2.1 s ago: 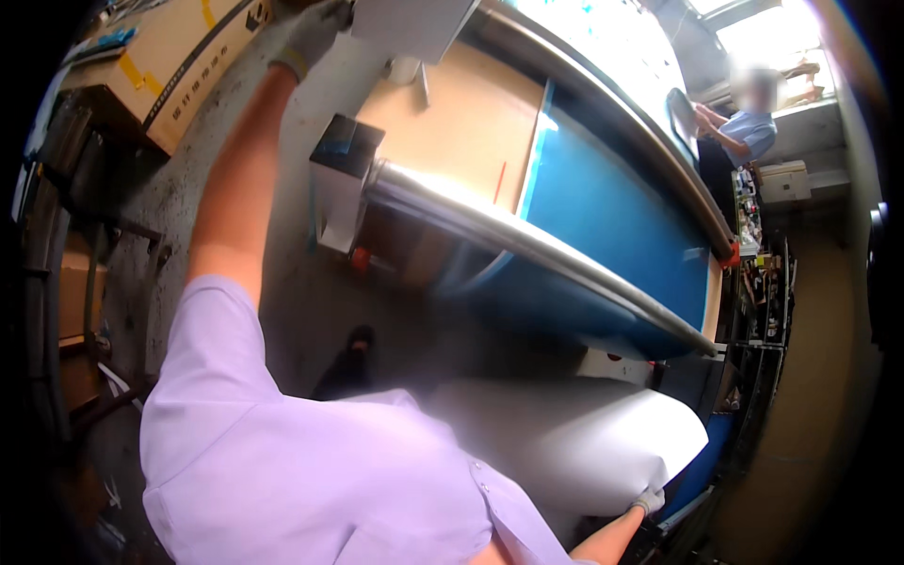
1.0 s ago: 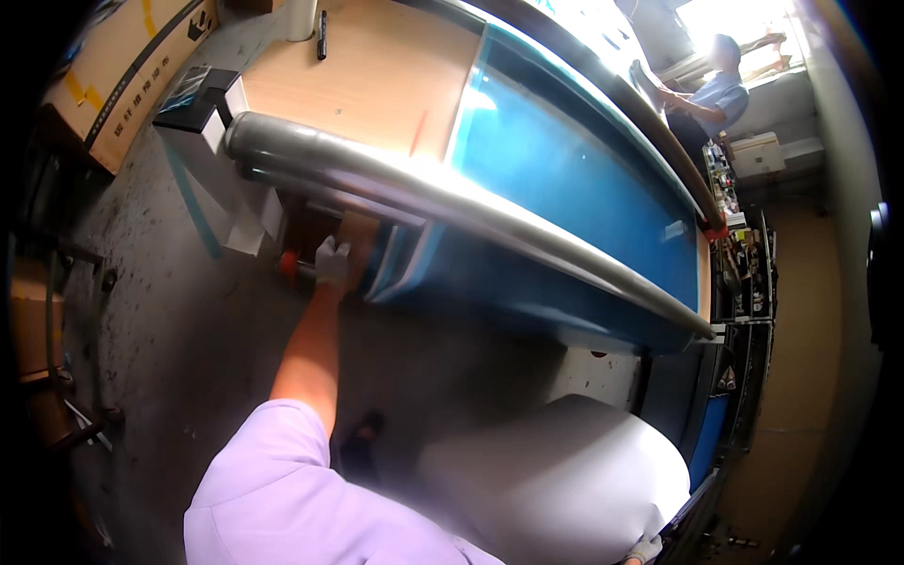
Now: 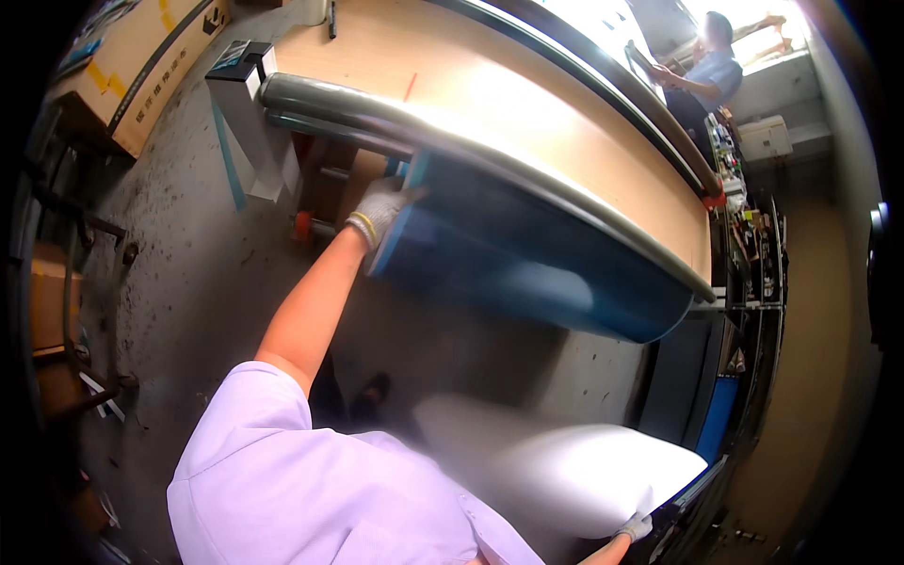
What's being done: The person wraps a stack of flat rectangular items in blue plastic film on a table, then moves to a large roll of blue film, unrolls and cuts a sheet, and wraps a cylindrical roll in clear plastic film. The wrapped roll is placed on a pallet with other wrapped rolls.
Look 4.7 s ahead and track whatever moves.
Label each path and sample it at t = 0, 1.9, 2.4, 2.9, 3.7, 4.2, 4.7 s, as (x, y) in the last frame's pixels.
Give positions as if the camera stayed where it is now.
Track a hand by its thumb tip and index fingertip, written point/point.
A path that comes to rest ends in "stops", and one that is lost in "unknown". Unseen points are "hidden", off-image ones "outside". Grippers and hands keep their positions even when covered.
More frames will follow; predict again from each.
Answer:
large roll of blue film: (516, 247) (532, 430) (544, 357) (497, 382) (506, 470) (507, 447) (518, 410)
black sheets with white backing: (572, 473) (566, 562) (606, 538) (602, 544) (453, 548) (454, 530) (458, 483)
left hand: (425, 189)/(420, 192) (421, 533)/(417, 530) (445, 514)/(437, 507) (421, 523)/(417, 521) (373, 562)/(369, 555) (382, 563)/(379, 557) (380, 561)/(381, 558)
right hand: (639, 512)/(639, 510) outside (693, 522)/(694, 521) outside outside outside (493, 544)/(493, 539)

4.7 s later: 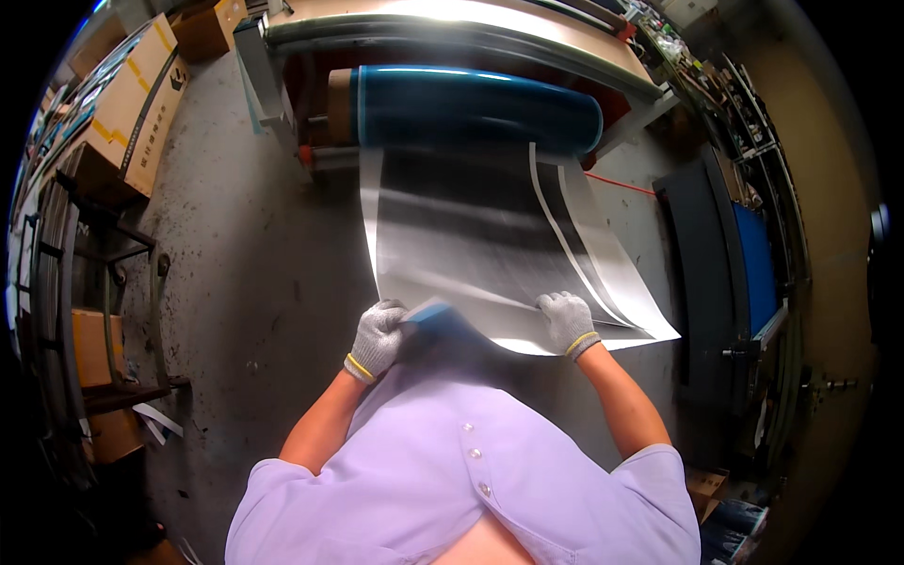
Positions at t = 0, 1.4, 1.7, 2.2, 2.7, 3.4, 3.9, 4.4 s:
large roll of blue film: (469, 109) (505, 160) (477, 130) (487, 105) (493, 92) (471, 76) (459, 78) (456, 63)
black sheets with white backing: (473, 233) (520, 290) (495, 269) (491, 246) (511, 227) (500, 182) (528, 166) (499, 218)
left hand: (413, 326)/(413, 324) (381, 400)/(385, 401) (380, 374)/(383, 367) (529, 310)/(544, 281) (590, 283)/(594, 286) (634, 122)/(650, 123) (584, 172)/(596, 174) (367, 131)/(362, 125)
right hand: (549, 314)/(545, 306) (530, 394)/(525, 416) (518, 394)/(511, 412) (512, 390)/(502, 412) (532, 409)/(520, 432) (590, 411)/(585, 416) (633, 358)/(617, 374) (615, 405)/(600, 419)

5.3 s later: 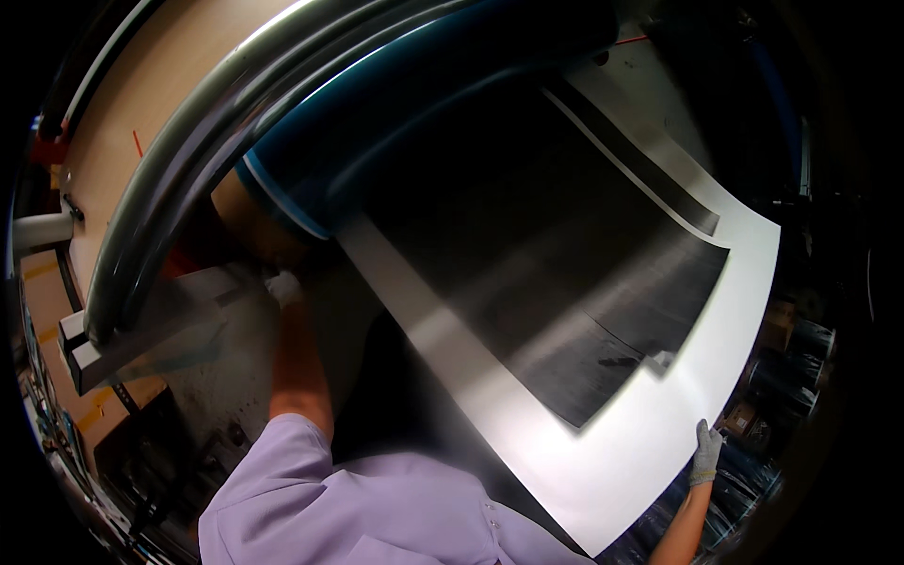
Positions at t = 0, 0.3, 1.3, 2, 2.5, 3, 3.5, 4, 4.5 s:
large roll of blue film: (403, 99) (408, 96) (411, 140) (356, 135) (353, 135) (361, 135) (365, 120) (369, 122) (356, 129)
black sheets with white backing: (544, 240) (515, 221) (452, 142) hidden hidden hidden hidden hidden hidden
left hand: (280, 252)/(274, 249) (256, 245)/(268, 234) (229, 221)/(231, 223) (292, 267)/(293, 265) (221, 207)/(242, 210) (290, 265)/(282, 265) (212, 183)/(227, 196) (270, 243)/(273, 240) (224, 169)/(220, 179)
right hand: (702, 427)/(692, 431) (647, 366)/(646, 385) (515, 258)/(517, 268) (368, 65)/(364, 53) (382, 99)/(380, 70) (336, 57)/(343, 45) (359, 34)/(377, 19) (381, 29)/(366, 25) (375, 79)/(369, 54)

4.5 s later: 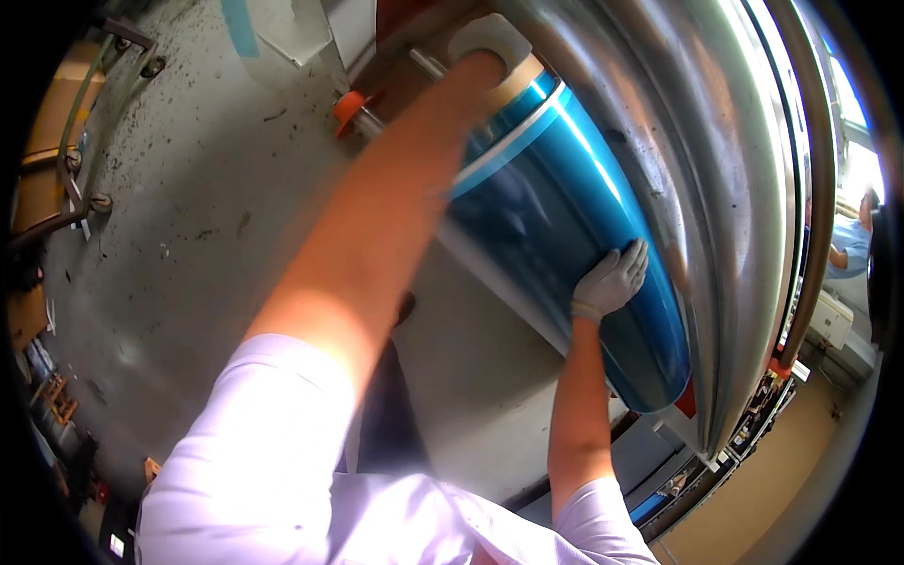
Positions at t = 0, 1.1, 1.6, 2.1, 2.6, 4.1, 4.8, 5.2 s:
large roll of blue film: (565, 233) (536, 214) (538, 246) (507, 248) (522, 238) (558, 218) (562, 226) (554, 209)
left hand: (520, 53)/(502, 42) (544, 228)/(561, 191) (558, 159)/(549, 120) (516, 152)/(502, 144) (525, 109)/(509, 101) (410, 114)/(410, 115) (495, 50)/(474, 67) (380, 137)/(385, 136)
right hand: (617, 250)/(641, 241) (597, 243)/(631, 242) (561, 332)/(594, 322) (648, 352)/(648, 352) (618, 246)/(620, 243) (601, 204)/(628, 193) (552, 235)/(596, 230) (602, 187)/(619, 176)

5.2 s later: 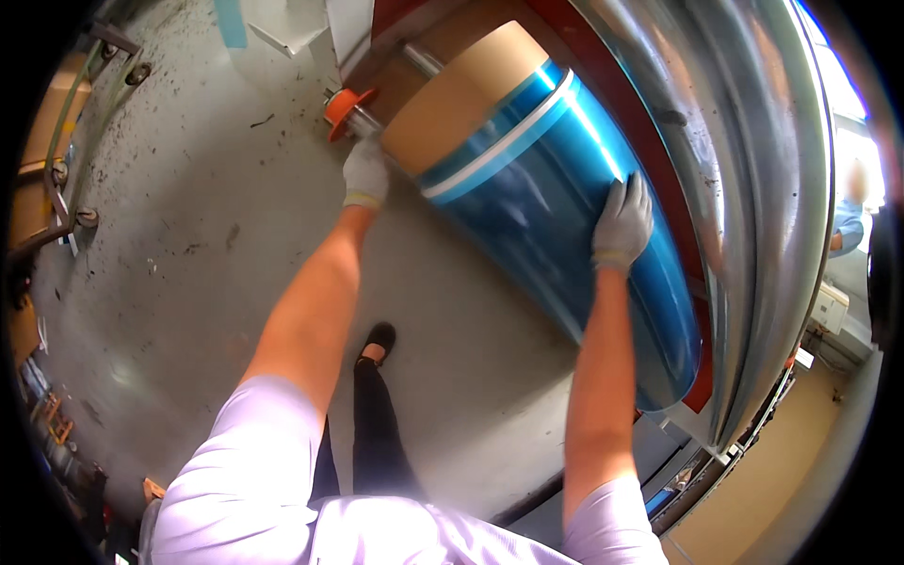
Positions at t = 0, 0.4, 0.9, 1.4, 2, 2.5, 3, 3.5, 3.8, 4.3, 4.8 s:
large roll of blue film: (558, 212) (572, 222) (561, 221) (563, 222) (576, 229) (557, 221) (564, 225) (568, 234) stops
left hand: (379, 134)/(385, 133) (501, 30)/(477, 53) (401, 123)/(395, 105) (433, 90)/(430, 97) (513, 25)/(488, 43) (381, 138)/(385, 135) (445, 106)/(427, 107) (384, 167)/(359, 144) (230, 425)/(203, 403) (151, 431)/(139, 421) (123, 341)/(135, 350)
right hand: (623, 188)/(640, 175) (557, 243)/(603, 234) (555, 235)/(606, 229) (636, 193)/(650, 187) (537, 259)/(582, 251) (616, 194)/(644, 185) (517, 261)/(567, 257) (495, 326)/(526, 306) (516, 463)/(523, 453) (549, 373)/(563, 359) unknown

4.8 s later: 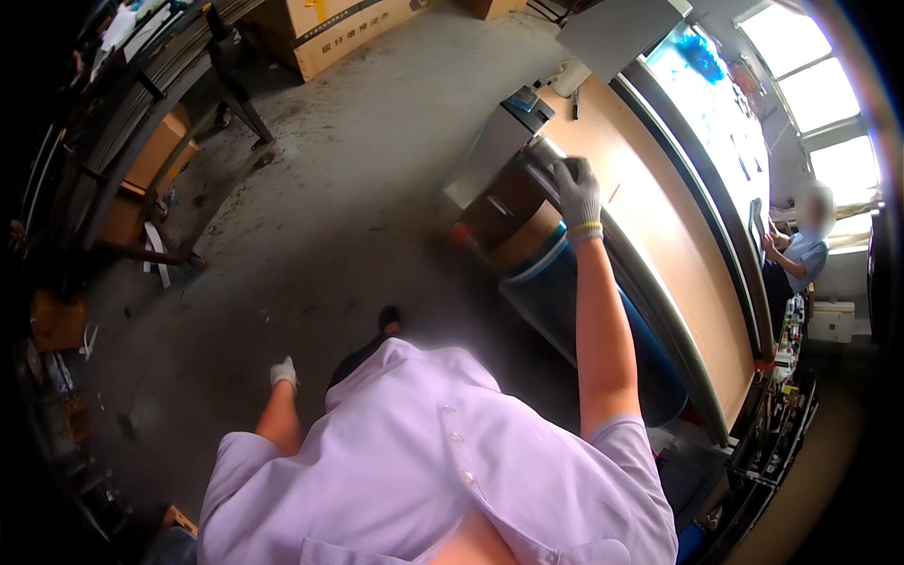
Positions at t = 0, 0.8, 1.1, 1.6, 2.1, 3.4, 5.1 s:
narrow strip of blue film: (463, 158) (473, 133) (477, 124) (365, 100) (395, 109) (569, 290) (559, 395)
left hand: (285, 349)/(287, 360) (305, 307)/(309, 319) (304, 298)/(310, 308) (298, 330)/(306, 339) (294, 225)/(299, 236) (489, 320)/(497, 326) (463, 306)/(457, 296)
right hand: (559, 166)/(565, 169) (535, 100)/(550, 107) (508, 76)/(518, 79) outside/(337, 4) (406, 79)/(394, 75) (649, 312)/(643, 311) (629, 449)/(626, 453)

